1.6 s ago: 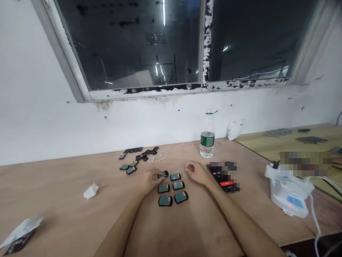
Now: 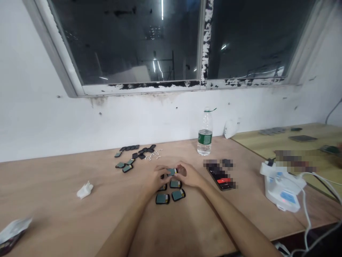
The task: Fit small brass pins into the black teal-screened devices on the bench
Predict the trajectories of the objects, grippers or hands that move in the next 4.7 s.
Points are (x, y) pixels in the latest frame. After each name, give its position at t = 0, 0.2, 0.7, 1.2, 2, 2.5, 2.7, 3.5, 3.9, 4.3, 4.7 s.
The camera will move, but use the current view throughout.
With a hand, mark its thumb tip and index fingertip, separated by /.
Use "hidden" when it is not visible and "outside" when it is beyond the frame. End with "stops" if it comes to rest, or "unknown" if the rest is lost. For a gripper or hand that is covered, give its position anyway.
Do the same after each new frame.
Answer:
black teal-screened device: (176, 183) (176, 183) (176, 183) (176, 183) (173, 178) (172, 175) (173, 175) (177, 182) stops
black teal-screened device: (162, 187) (162, 187) (162, 187) (162, 187) (162, 187) (162, 187) (162, 187) (162, 187) (162, 187) (162, 186) (166, 176)
small brass pin: (176, 171) (176, 171) (181, 165) (184, 169) hidden hidden hidden (189, 171) stops
small brass pin: (179, 182) (179, 182) (179, 182) (179, 182) (177, 177) (176, 173) (177, 174) (192, 167) (191, 170) stops
left hand: (171, 176)/(171, 175) (171, 176)/(171, 176) (171, 174)/(170, 173) (173, 176)/(172, 174) (173, 182)/(172, 179) (171, 178)/(171, 176) (172, 179)/(171, 177) (176, 185)/(175, 182) (169, 180)/(168, 181) (161, 191)/(161, 187) (166, 179)/(166, 178)
right hand: (176, 175)/(175, 171) (176, 176)/(177, 171) (180, 166)/(180, 166) (184, 168)/(185, 170) (181, 172)/(180, 174) (176, 178)/(176, 173) (177, 179)/(177, 173) (193, 167)/(191, 169) (193, 161)/(194, 167) (189, 161)/(191, 167) (174, 176)/(173, 172)

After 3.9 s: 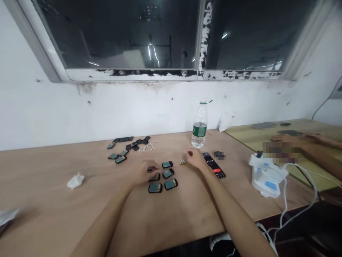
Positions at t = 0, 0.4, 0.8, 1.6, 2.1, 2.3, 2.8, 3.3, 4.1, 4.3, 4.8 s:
black teal-screened device: (155, 177) (155, 177) (158, 168) (160, 169) (155, 167) (153, 176) stops
black teal-screened device: (156, 188) (156, 188) (156, 188) (156, 188) (156, 188) (156, 188) (155, 189) (156, 188) (160, 170) stops
small brass pin: hidden hidden (162, 167) (164, 168) (178, 154) (185, 159) stops
small brass pin: (160, 187) (160, 187) (160, 187) (160, 187) (160, 187) (160, 187) (159, 188) (161, 180) (164, 167) stops
left hand: (162, 171)/(161, 172) (154, 182)/(153, 178) (158, 170)/(159, 169) (159, 171)/(160, 171) (156, 170)/(155, 169) (153, 180)/(152, 176) (154, 191)/(152, 184) (150, 198)/(153, 191) (159, 172)/(161, 171) stops
right hand: (186, 153)/(187, 159) (182, 153)/(183, 158) (166, 168)/(166, 164) (166, 172)/(165, 166) (178, 155)/(178, 154) (188, 159)/(186, 158) (187, 153)/(185, 155) (181, 154)/(180, 156) (165, 173)/(164, 167) stops

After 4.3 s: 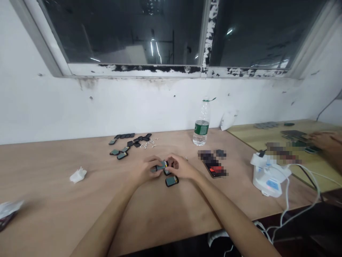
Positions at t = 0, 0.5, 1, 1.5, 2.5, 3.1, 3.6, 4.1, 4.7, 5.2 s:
black teal-screened device: (162, 166) (162, 166) (158, 166) (156, 179) hidden (154, 183) stops
black teal-screened device: (172, 181) (172, 181) (172, 181) (172, 181) (172, 180) (162, 167) (163, 167) (172, 182) (173, 184) (173, 184)
small brass pin: (166, 163) (166, 164) (183, 153) (188, 156) hidden hidden hidden (188, 157) (188, 157) hidden
small brass pin: (176, 179) (176, 179) (176, 179) (176, 179) (176, 179) (166, 165) (168, 165) (190, 155) (190, 157) hidden
left hand: (160, 169)/(163, 168) (160, 169)/(162, 169) (159, 169)/(157, 168) (155, 184)/(155, 179) (171, 187)/(173, 181) (161, 170)/(162, 168) (163, 171)/(162, 170) (173, 187)/(171, 183) (148, 154)/(140, 165) (139, 158)/(141, 165)
right hand: (166, 169)/(166, 163) (166, 170)/(167, 163) (183, 153)/(182, 153) (190, 155)/(189, 156) (182, 148)/(179, 155) (166, 170)/(166, 165) (167, 166)/(170, 164) (191, 151)/(190, 152) (189, 145)/(188, 152) (187, 152)/(183, 154)

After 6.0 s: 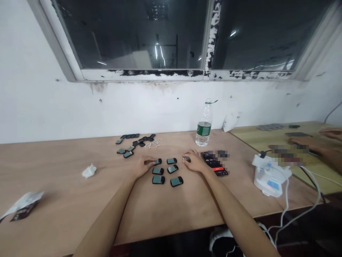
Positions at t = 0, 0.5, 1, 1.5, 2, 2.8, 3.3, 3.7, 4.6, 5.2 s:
black teal-screened device: (157, 161) (152, 160) (165, 162) (165, 162) (165, 160) (159, 161) hidden hidden hidden hidden
small brass pin: (184, 158) (181, 157) (173, 157) (170, 160) (169, 160) hidden hidden hidden hidden hidden
small brass pin: hidden hidden hidden hidden hidden (184, 159) (180, 153) (177, 156) (174, 156) (175, 158)
left hand: (155, 161)/(156, 161) (154, 162)/(153, 160) (166, 166)/(167, 164) (167, 168)/(169, 165) (166, 164)/(166, 162) (161, 157)/(162, 158) (169, 162)/(170, 160) (169, 163)/(171, 160) (169, 160)/(170, 157) (173, 161)/(173, 159)
right hand: (183, 161)/(182, 158) (181, 158)/(179, 155) (173, 159)/(173, 157) (170, 160)/(172, 160) (173, 162)/(170, 158) (185, 161)/(183, 159) (179, 156)/(180, 153) (177, 155)/(178, 155) (174, 160)/(172, 155) (190, 161)/(185, 158)

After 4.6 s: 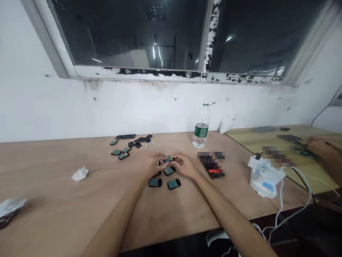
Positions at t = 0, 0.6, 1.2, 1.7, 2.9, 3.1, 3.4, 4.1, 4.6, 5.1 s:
black teal-screened device: (157, 173) hidden hidden hidden hidden hidden hidden (155, 172) (160, 169) (163, 171)
small brass pin: hidden (185, 159) (180, 156) (175, 162) (174, 163) (175, 170) stops
small brass pin: hidden hidden hidden hidden hidden hidden (185, 160) (173, 161) (167, 163) (167, 166)
left hand: (167, 162)/(168, 159) (170, 163)/(170, 161) (171, 173)/(170, 171) (168, 170)/(169, 168) (169, 168)/(169, 166) (171, 174)/(170, 173) (172, 174)/(174, 170) (155, 175)/(156, 173) (160, 172)/(161, 169) (163, 173)/(165, 171)
right hand: (172, 162)/(169, 157) (188, 163)/(182, 159) (180, 160)/(178, 155) (174, 166)/(173, 162) (177, 160)/(174, 157) (190, 157)/(184, 155) (186, 162)/(183, 159) (173, 164)/(171, 160) (168, 164)/(167, 159) (166, 164)/(167, 163)

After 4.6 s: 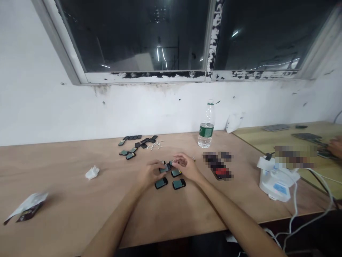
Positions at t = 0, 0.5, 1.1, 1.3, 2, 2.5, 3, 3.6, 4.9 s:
black teal-screened device: (161, 183) (161, 183) (161, 183) (161, 183) (161, 183) (162, 182) (164, 173) (165, 171) (163, 183)
small brass pin: (172, 163) (172, 165) (172, 167) (170, 167) (165, 171) stops
small brass pin: hidden hidden hidden hidden hidden (192, 161) (182, 158) (171, 167) (167, 182)
left hand: (165, 172)/(166, 169) (168, 173)/(170, 171) (167, 171)/(169, 169) (167, 171)/(167, 169) (163, 174)/(160, 175) (163, 189)/(160, 184) (165, 178)/(164, 175) (167, 175)/(168, 173) (163, 191)/(161, 184)
right hand: (173, 163)/(172, 159) (171, 164)/(172, 163) (171, 172)/(169, 167) (176, 165)/(172, 160) (193, 161)/(190, 160) (193, 163)/(192, 164) (180, 160)/(181, 160) (171, 167)/(172, 168) (194, 161)/(191, 160)

